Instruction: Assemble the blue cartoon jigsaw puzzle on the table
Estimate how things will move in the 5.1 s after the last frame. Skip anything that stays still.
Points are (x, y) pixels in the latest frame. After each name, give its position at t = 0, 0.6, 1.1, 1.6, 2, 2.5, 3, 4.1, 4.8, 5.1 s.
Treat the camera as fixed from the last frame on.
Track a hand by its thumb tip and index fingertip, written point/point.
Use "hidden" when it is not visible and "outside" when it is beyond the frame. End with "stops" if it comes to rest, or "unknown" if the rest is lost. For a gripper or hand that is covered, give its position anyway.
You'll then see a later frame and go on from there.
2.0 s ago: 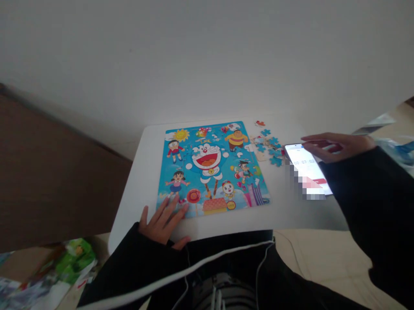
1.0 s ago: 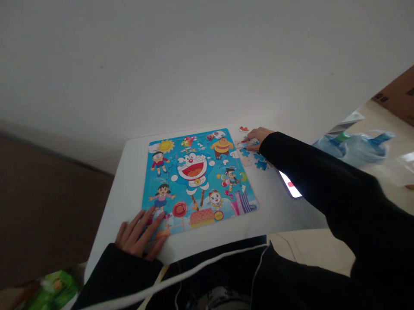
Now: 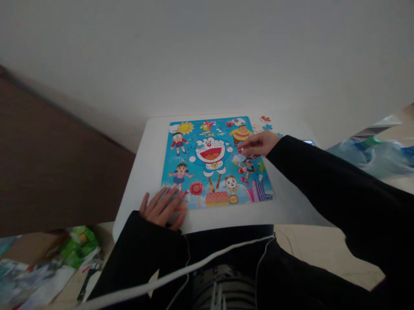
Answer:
pale blue and pink puzzle piece: (239, 158) (198, 196) (198, 198) (197, 199) (192, 198) (188, 198) (189, 199) hidden hidden hidden
blue puzzle piece: hidden hidden hidden hidden hidden hidden hidden (249, 190) (253, 195) (268, 167)
left hand: (181, 208)/(182, 195) (192, 210)/(195, 202) (192, 210)/(194, 202) (189, 210)/(192, 203) (184, 208)/(186, 202) (180, 208)/(183, 202) (185, 212)/(188, 201) (191, 210)/(193, 199) (200, 212)/(204, 203) (195, 213)/(198, 201)
right hand: (240, 154)/(236, 150) (201, 193)/(203, 194) (202, 199)/(203, 194) (200, 202)/(200, 191) (198, 197)/(199, 195) (193, 197)/(192, 196) (193, 200)/(194, 197) (258, 192)/(256, 186) (252, 199)/(252, 186) (264, 172)/(268, 162)

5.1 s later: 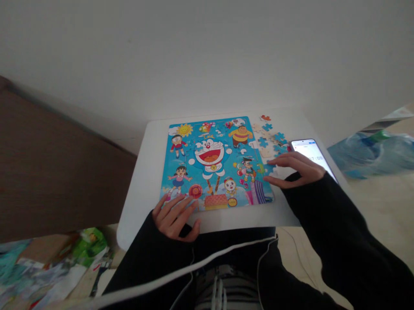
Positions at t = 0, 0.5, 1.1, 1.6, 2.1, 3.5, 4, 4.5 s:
blue puzzle piece: (268, 170) (255, 144) (246, 150) (246, 151) (242, 152) hidden hidden hidden
left hand: (195, 216)/(198, 205) (223, 203)/(225, 192) (222, 197)/(225, 188) (222, 196)/(226, 189) (222, 199)/(226, 190) (221, 198)/(226, 190) stops
right hand: (264, 175)/(268, 164) (250, 147)/(256, 140) (245, 154)/(248, 148) (244, 155)/(247, 147) (239, 156)/(237, 147) (257, 154)/(255, 144) (279, 142)/(279, 131) (278, 154)/(277, 147)

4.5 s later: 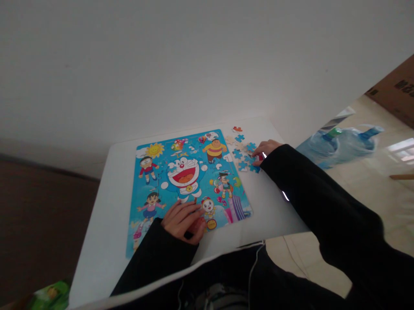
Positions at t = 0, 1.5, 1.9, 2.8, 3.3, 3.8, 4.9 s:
blue and white puzzle piece with red edge: hidden hidden hidden (181, 192) (176, 204) (171, 204) (173, 201)
blue, white and yellow puzzle piece: hidden hidden hidden (201, 189) (188, 194) (196, 189) (196, 192)
tan-backed puzzle piece: hidden hidden (251, 143) (257, 157) stops
left hand: (201, 219)/(204, 212) (201, 221)/(203, 211) (202, 221)/(204, 212) (184, 193)/(182, 192) (178, 204)/(174, 200) (168, 203)/(164, 200) (171, 205)/(163, 198)
right hand: (253, 164)/(252, 157) (255, 161)/(245, 155) (247, 149)/(242, 145) (202, 186)/(199, 178) (187, 202)/(192, 195) (194, 186)/(196, 184) (197, 188)/(196, 182)

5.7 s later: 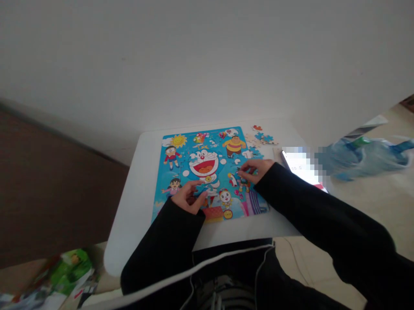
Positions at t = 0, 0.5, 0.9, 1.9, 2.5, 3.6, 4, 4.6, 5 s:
red and orange puzzle piece: (257, 128) (257, 127) (250, 125) (203, 171) stops
blue and white puzzle piece with red edge: (210, 195) (203, 199) (203, 199) (203, 199) (203, 199) (203, 199) (203, 199) (202, 198) (197, 189)
left hand: (207, 191)/(203, 184) (195, 196)/(190, 188) (186, 199)/(182, 190) (198, 177)/(201, 174) (198, 182)/(204, 173) (192, 204)/(190, 191) (193, 200)/(193, 192) (194, 203)/(196, 190) (190, 196)/(191, 184)
right hand: (241, 169)/(244, 169) (258, 132)/(259, 126) (250, 128)/(251, 126) (206, 171)/(206, 169) (204, 171)/(205, 170) (251, 195)/(247, 192) (239, 201)/(235, 200) stops

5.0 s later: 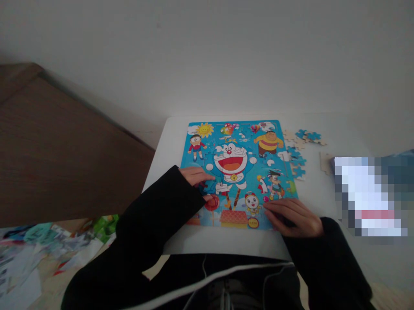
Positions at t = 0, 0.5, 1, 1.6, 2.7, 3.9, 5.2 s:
blue and white puzzle piece with red edge: (222, 187) (215, 175) (213, 171) (215, 176) (211, 162) (219, 154) (221, 157)
left hand: (214, 194)/(215, 180) (210, 183)/(209, 168) (206, 177)/(206, 163) (208, 182)/(210, 168) (204, 166)/(199, 158) (195, 158)/(192, 150) (213, 161)/(219, 158)
right hand: (269, 211)/(264, 209) (271, 213)/(267, 208) (255, 200)/(249, 195) (220, 176)/(221, 169) (214, 162)/(216, 160) (219, 152)/(220, 151) (225, 155)/(223, 156)

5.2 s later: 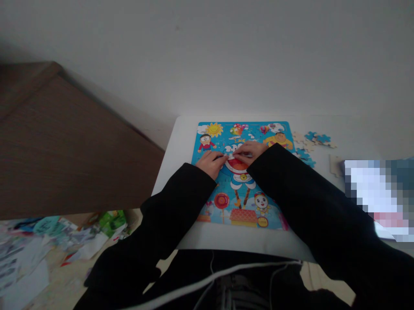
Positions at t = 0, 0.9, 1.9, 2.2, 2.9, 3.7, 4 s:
right hand: (234, 155)/(232, 155) (232, 157)/(230, 155) (241, 151)/(236, 151) (243, 146)/(239, 147) (242, 146)/(237, 147) (238, 150)/(235, 150) (235, 157)/(233, 156)

